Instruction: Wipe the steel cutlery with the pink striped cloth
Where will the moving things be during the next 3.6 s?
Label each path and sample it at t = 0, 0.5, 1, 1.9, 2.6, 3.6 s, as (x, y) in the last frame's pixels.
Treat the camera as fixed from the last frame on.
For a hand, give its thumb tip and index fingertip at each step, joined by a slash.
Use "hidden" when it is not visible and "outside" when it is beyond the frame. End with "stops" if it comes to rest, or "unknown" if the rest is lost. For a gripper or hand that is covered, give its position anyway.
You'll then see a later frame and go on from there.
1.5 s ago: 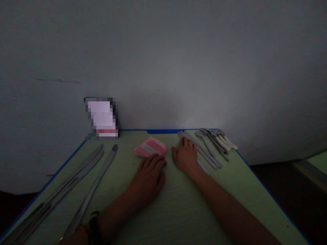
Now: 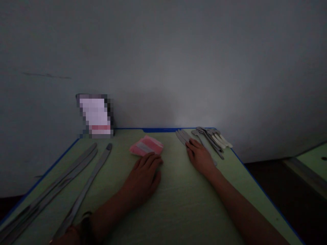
right hand: (189, 150)/(186, 143) (191, 150)/(187, 142) (192, 150)/(188, 141) (180, 148)/(184, 138) (182, 146)/(186, 138) (182, 148)/(182, 137)

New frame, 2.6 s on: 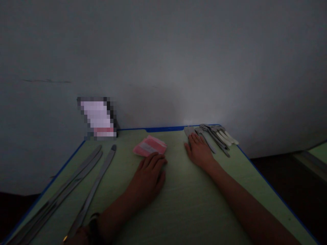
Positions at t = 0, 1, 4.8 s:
steel table knife: (94, 188) (94, 188) (76, 188)
left hand: (163, 172)/(168, 164) (164, 172)/(169, 164) (101, 169)/(98, 175)
right hand: (186, 145)/(189, 136) (186, 146)/(185, 135) (163, 158)/(156, 149)

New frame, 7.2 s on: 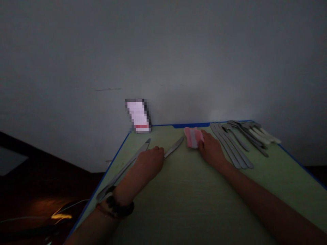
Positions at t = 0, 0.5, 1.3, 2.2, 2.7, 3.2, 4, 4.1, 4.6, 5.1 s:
pink striped cloth: (194, 137) (199, 132) (194, 149) (186, 143) (195, 137) (190, 138) (202, 132) (203, 133) (201, 132) (194, 137)
steel table knife: (161, 158) (166, 161) (179, 147) (174, 139) (188, 144) (187, 144) (191, 153) (191, 156) (192, 148) (189, 144)
left hand: (159, 160)/(160, 159) (165, 165)/(166, 164) (187, 149)/(186, 153) (180, 146)/(179, 148) (188, 152)/(189, 158) (188, 152)/(188, 161) (191, 160)/(190, 167) (193, 162)/(192, 166) (189, 157)/(192, 149) (187, 152)/(190, 153)
right hand: (201, 141)/(200, 131) (207, 134)/(206, 130) (199, 147)/(197, 142) (192, 143)/(191, 133) (204, 132)/(199, 132) (198, 143)/(194, 142) (203, 130)/(202, 130) (205, 131)/(204, 128) (212, 126)/(206, 125) (205, 131)/(199, 131)

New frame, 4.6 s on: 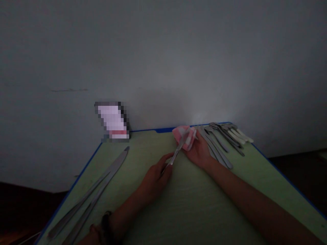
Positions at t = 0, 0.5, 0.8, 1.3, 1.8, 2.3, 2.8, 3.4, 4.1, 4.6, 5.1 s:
pink striped cloth: (184, 137) (177, 144) (177, 143) (191, 135) (187, 137) (187, 138) (186, 137) (183, 136) (183, 137) (175, 144) (170, 150)
steel table knife: (175, 155) (172, 151) (172, 152) (176, 153) (176, 152) (178, 153) (176, 151) (174, 149) (180, 151) (176, 147) (175, 145)
left hand: (172, 166)/(175, 156) (169, 161)/(174, 160) (170, 161)/(174, 161) (172, 162)/(175, 164) (171, 161)/(175, 164) (172, 165)/(176, 159) (171, 163)/(173, 156) (170, 164)/(175, 160) (176, 171)/(179, 170) (172, 165)/(172, 177) (174, 166)/(170, 178)
right hand: (195, 131)/(189, 130) (188, 136)/(182, 137) (181, 143)/(179, 141) (200, 130)/(193, 126) (195, 130)/(188, 127) (191, 132)/(186, 130) (195, 131)/(188, 129) (201, 129)/(187, 131) (186, 135)/(185, 135) (176, 144)/(175, 146) (170, 153)/(170, 150)

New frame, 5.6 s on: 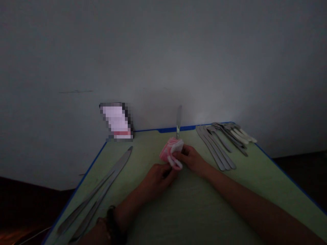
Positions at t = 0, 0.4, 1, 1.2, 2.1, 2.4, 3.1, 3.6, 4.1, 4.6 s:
pink striped cloth: (172, 152) (176, 147) (176, 147) (175, 149) (177, 147) (177, 147) (178, 148) (178, 148) (184, 143) (177, 150)
steel table knife: (177, 144) (178, 147) (178, 148) (178, 148) (178, 150) (178, 150) (177, 153) (177, 154) (177, 158) (177, 154)
left hand: (177, 171)/(171, 183) (175, 170)/(177, 170) (176, 164)/(172, 177) (177, 165)/(172, 178) (175, 162)/(172, 173) (175, 162)/(172, 175) (177, 165)/(173, 175) (176, 165)/(175, 173) (176, 165)/(176, 170) (174, 163)/(174, 177)
right hand: (174, 155)/(173, 154) (176, 149)/(176, 147) (177, 150)/(175, 150) (177, 149)/(175, 150) (177, 150)/(177, 150) (178, 150)/(178, 151) (178, 150)/(178, 152) (179, 148)/(179, 151) (190, 134)/(185, 140) (180, 145)/(177, 153)

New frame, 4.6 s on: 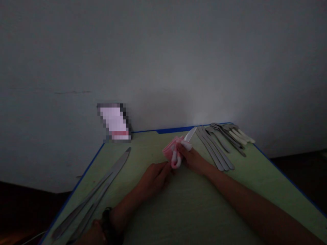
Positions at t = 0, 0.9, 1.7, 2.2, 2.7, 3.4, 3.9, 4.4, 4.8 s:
steel table knife: (176, 154) (176, 158) (176, 160) (176, 160) (175, 161) (176, 162) (174, 166) (172, 167) (172, 168)
left hand: (172, 164)/(173, 178) (175, 167)/(172, 177) (177, 170)/(175, 175) (177, 170)/(176, 172) (177, 170)/(176, 177) (177, 171)/(175, 176) (175, 174)/(173, 181) (174, 176)/(169, 184) (174, 177)/(168, 186)

